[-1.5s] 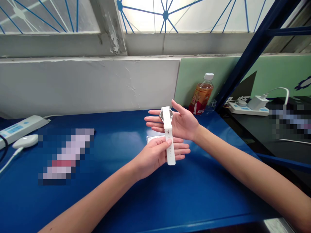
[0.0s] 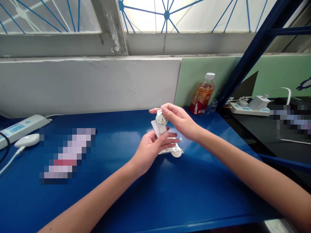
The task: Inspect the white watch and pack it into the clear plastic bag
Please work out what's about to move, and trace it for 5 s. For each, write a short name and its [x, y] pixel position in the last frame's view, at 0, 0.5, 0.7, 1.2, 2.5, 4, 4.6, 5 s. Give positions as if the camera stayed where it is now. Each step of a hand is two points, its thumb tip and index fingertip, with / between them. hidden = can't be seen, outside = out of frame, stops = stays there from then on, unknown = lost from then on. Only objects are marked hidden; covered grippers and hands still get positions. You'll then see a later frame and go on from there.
white wristwatch: [161, 122] [168, 128] [167, 127] [167, 128] [162, 121] [183, 133] [173, 138] [168, 139]
clear plastic bag with white card: [169, 150] [169, 150] [169, 150] [169, 150] [169, 150] [165, 139] [164, 141] [164, 142]
left hand: [172, 131]/[173, 130] [177, 136]/[183, 138] [174, 133]/[178, 139] [176, 134]/[182, 143] [164, 132]/[163, 132] [161, 146]/[163, 133] [162, 148]/[164, 135] [163, 149]/[165, 137]
right hand: [161, 106]/[158, 115] [165, 102]/[152, 117] [165, 103]/[151, 113] [171, 99]/[149, 116] [181, 122]/[173, 117] [190, 129]/[183, 126] [181, 143]/[174, 140] [187, 150]/[169, 141]

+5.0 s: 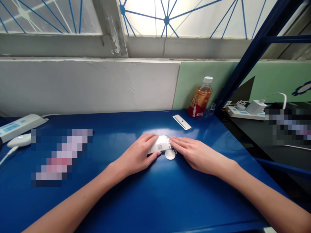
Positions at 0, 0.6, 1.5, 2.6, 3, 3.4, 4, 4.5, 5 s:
white wristwatch: [165, 141] [163, 142] hidden hidden hidden hidden [174, 137] [168, 150] [166, 148]
clear plastic bag with white card: [161, 144] [161, 145] [167, 147] [164, 148] [165, 147] [167, 147] [171, 140] [170, 155] [167, 152]
left hand: [160, 152]/[163, 139] [160, 153]/[162, 140] [163, 158]/[163, 140] [163, 156]/[163, 140] [162, 155]/[163, 140] [164, 155]/[168, 140] [153, 141]/[158, 127] [168, 167]/[168, 140] [157, 145]/[161, 140]
right hand: [184, 153]/[167, 144] [182, 155]/[170, 136] [183, 140]/[177, 134] [167, 164]/[166, 141] [170, 156]/[165, 141] [179, 143]/[171, 139] [186, 129]/[182, 132] [175, 145]/[171, 137] [173, 170]/[168, 135]

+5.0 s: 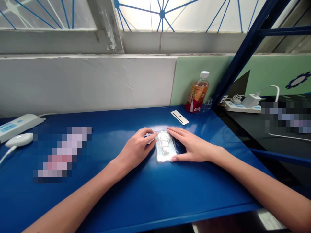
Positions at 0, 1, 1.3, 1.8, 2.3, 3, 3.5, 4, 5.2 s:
clear plastic bag with white card: [166, 146] [165, 145] [165, 145] [165, 144] [163, 141] [162, 141] [163, 140] [162, 140] [164, 142]
left hand: [156, 140]/[159, 135] [162, 160]/[158, 129] [163, 165]/[157, 131] [160, 158]/[158, 130] [157, 151]/[156, 133] [155, 153]/[155, 131] [156, 150]/[159, 134] [153, 137]/[160, 134] [164, 152]/[162, 132]
right hand: [172, 163]/[166, 130] [176, 162]/[169, 127] [175, 162]/[170, 127] [174, 155]/[167, 130] [175, 143]/[170, 133] [175, 152]/[168, 130] [176, 152]/[169, 131] [177, 138]/[169, 130] [169, 146]/[166, 132]

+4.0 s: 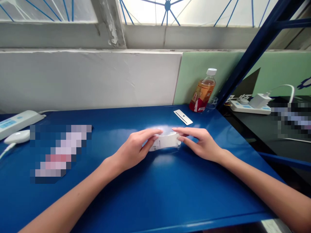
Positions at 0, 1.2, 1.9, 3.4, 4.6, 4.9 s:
white wristwatch: hidden hidden hidden [176, 139] [195, 132] [189, 129]
left hand: [155, 138]/[163, 134] [166, 153]/[164, 132] [159, 149]/[160, 134] [164, 150]/[160, 133] [166, 154]/[161, 137] [167, 158]/[164, 133]
right hand: [181, 139]/[172, 130] [172, 147]/[169, 132] [180, 140]/[172, 136] [178, 146]/[173, 137] [191, 120]/[184, 121] [184, 113]/[172, 112]

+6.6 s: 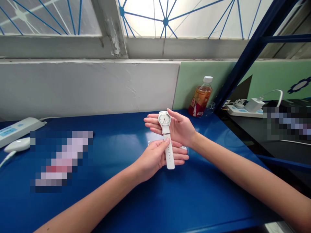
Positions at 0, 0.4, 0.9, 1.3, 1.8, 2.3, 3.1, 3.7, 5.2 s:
white wristwatch: [165, 124] [166, 124] [167, 125] [167, 124] [171, 124] [171, 121] [169, 122] [170, 121] [167, 130]
right hand: [165, 110]/[149, 116] [165, 111]/[151, 116] [166, 112]/[151, 117] [167, 112]/[153, 116] [166, 108]/[165, 115] [164, 118]/[153, 113] [170, 105]/[152, 118] [170, 103]/[153, 117] [164, 115]/[150, 119]

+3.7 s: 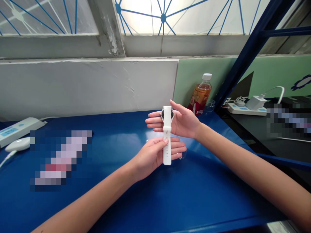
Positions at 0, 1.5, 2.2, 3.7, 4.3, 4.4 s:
white wristwatch: [167, 119] [164, 129] [165, 129] [169, 138] [181, 130] [182, 131]
clear plastic bag with white card: [153, 140] [153, 140] [153, 140] [153, 140] [167, 146] [165, 145]
left hand: [171, 139]/[181, 140] [175, 137]/[180, 144] [172, 138]/[180, 143] [162, 144]/[165, 130] [169, 156]/[168, 140] [167, 153]/[166, 137]
right hand: [168, 102]/[150, 116] [161, 114]/[147, 118] [171, 96]/[147, 117] [176, 144]/[171, 136] [187, 127]/[186, 125] [187, 127]/[186, 124]

